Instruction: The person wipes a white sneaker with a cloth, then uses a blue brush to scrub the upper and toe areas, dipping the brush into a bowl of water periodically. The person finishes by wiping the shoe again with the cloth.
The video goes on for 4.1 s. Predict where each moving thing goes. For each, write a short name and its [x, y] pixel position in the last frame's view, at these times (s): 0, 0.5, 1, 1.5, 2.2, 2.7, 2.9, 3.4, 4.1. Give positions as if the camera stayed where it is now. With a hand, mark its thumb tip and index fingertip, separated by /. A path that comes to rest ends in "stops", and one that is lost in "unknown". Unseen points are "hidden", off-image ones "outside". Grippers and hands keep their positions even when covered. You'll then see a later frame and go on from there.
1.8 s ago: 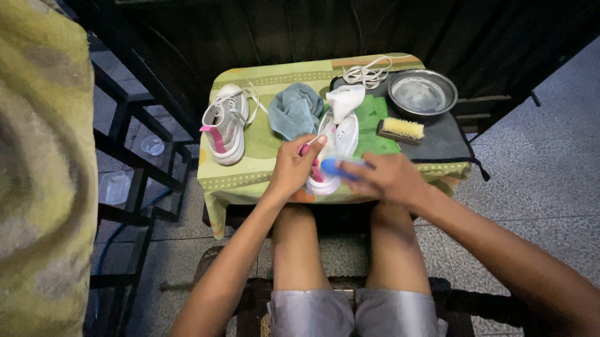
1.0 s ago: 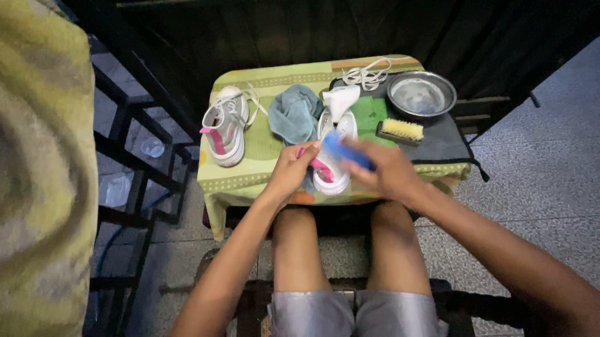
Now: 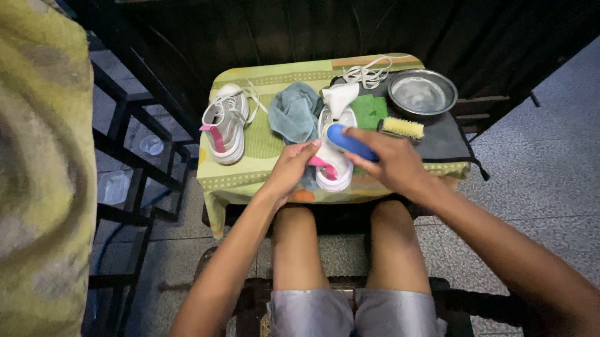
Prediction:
blue scrub brush: [352, 143] [350, 138] [346, 142] [336, 160] [361, 129] [359, 128] [356, 129] [353, 136] [350, 144]
left hand: [325, 142]/[336, 151] [313, 131]/[334, 144] [308, 126]/[331, 137] [308, 130]/[316, 129] [328, 148]/[335, 140] [329, 155]/[335, 144] [327, 154]/[335, 145] [327, 157]/[335, 141] [324, 146]/[320, 134]
right hand: [348, 159]/[342, 130] [346, 153]/[341, 122] [345, 159]/[338, 129] [332, 177]/[325, 146] [352, 140]/[355, 107] [353, 139]/[353, 109] [351, 141]/[349, 109] [347, 146]/[344, 113] [348, 152]/[345, 129]

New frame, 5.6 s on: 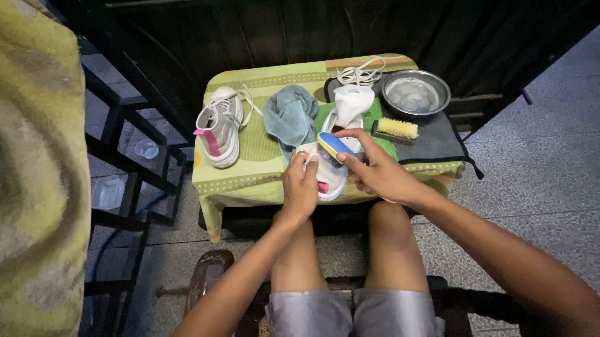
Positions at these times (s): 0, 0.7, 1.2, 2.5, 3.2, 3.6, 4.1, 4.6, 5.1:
blue scrub brush: [338, 151] [345, 146] [355, 139] [360, 137] [366, 134] [356, 158] [363, 144] [354, 151] [346, 170]
right hand: [341, 155]/[335, 138] [343, 154]/[337, 129] [354, 148]/[349, 124] [359, 147]/[352, 122] [365, 144]/[353, 120] [359, 168]/[345, 143] [356, 181]/[343, 155] [349, 174]/[339, 145] [350, 167]/[339, 139]

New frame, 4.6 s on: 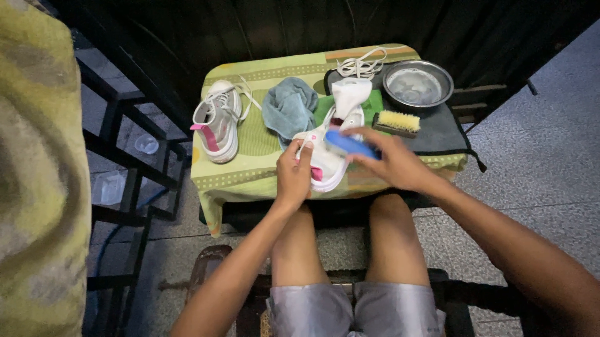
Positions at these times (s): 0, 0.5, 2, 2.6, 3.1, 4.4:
blue scrub brush: [352, 145] [344, 164] [349, 149] [352, 157] [357, 147] [371, 122]
right hand: [347, 168]/[337, 139] [348, 161]/[337, 133] [345, 163]/[332, 135] [355, 154]/[344, 126] [354, 156]/[341, 133] [368, 134]/[359, 106]

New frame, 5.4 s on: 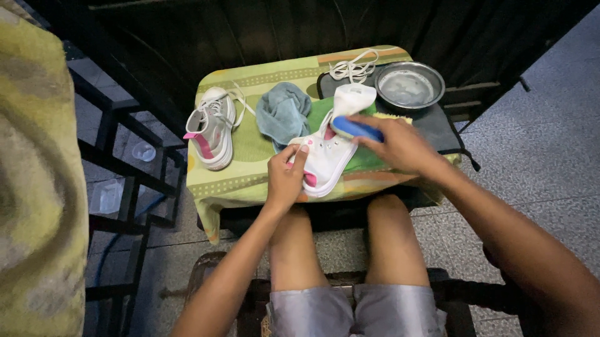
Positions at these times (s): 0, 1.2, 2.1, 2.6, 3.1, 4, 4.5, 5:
blue scrub brush: [357, 129] [423, 86] [360, 140] [363, 141] [371, 141] [375, 133] stops
right hand: [354, 136]/[345, 116] [429, 95]/[433, 83] [362, 155]/[350, 128] [358, 156]/[350, 126] [375, 141]/[369, 111] [376, 149]/[368, 118] stops

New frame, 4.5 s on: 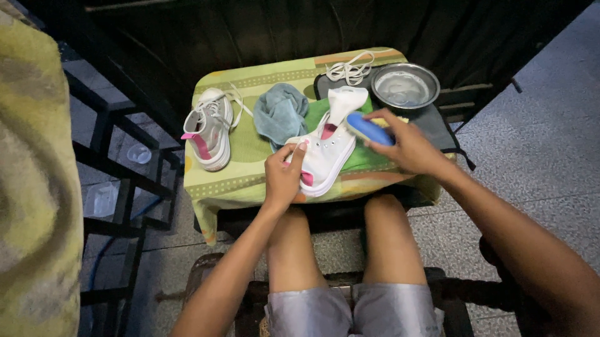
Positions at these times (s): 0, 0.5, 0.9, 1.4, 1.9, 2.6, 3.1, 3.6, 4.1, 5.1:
blue scrub brush: [370, 130] [368, 133] [365, 147] [374, 131] [368, 132] [366, 130] [358, 146] [363, 129] [365, 126] [352, 147]
right hand: [370, 146]/[363, 115] [370, 148]/[361, 119] [367, 158]/[356, 129] [376, 145]/[365, 115] [364, 142]/[356, 116] [360, 139]/[353, 115] [353, 157]/[344, 132] [360, 142]/[352, 116] [365, 135]/[355, 114] [357, 156]/[349, 134]

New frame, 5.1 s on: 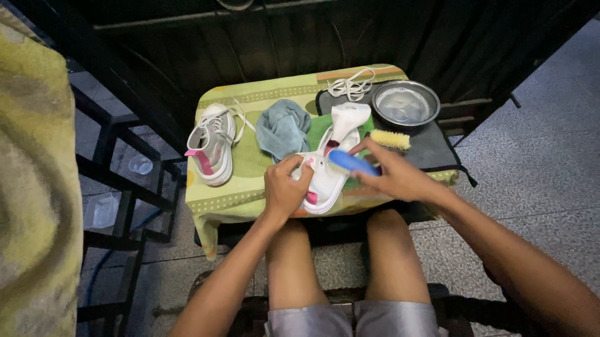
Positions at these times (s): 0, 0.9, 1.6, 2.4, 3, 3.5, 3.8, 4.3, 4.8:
blue scrub brush: [353, 164] [341, 181] [344, 173] [349, 162] [352, 163] [363, 156] [369, 146] [335, 188] [340, 180]
left hand: [307, 165]/[305, 172] [312, 164]/[304, 173] [308, 158]/[305, 168] [307, 159]/[304, 170] [305, 157]/[304, 168] stops
right hand: [358, 173]/[350, 152] [337, 191]/[335, 168] [342, 187]/[343, 163] [350, 172]/[349, 155] [352, 172]/[350, 154] [362, 163]/[359, 141] [366, 158]/[368, 135] [333, 206]/[331, 179] [340, 197]/[339, 176]

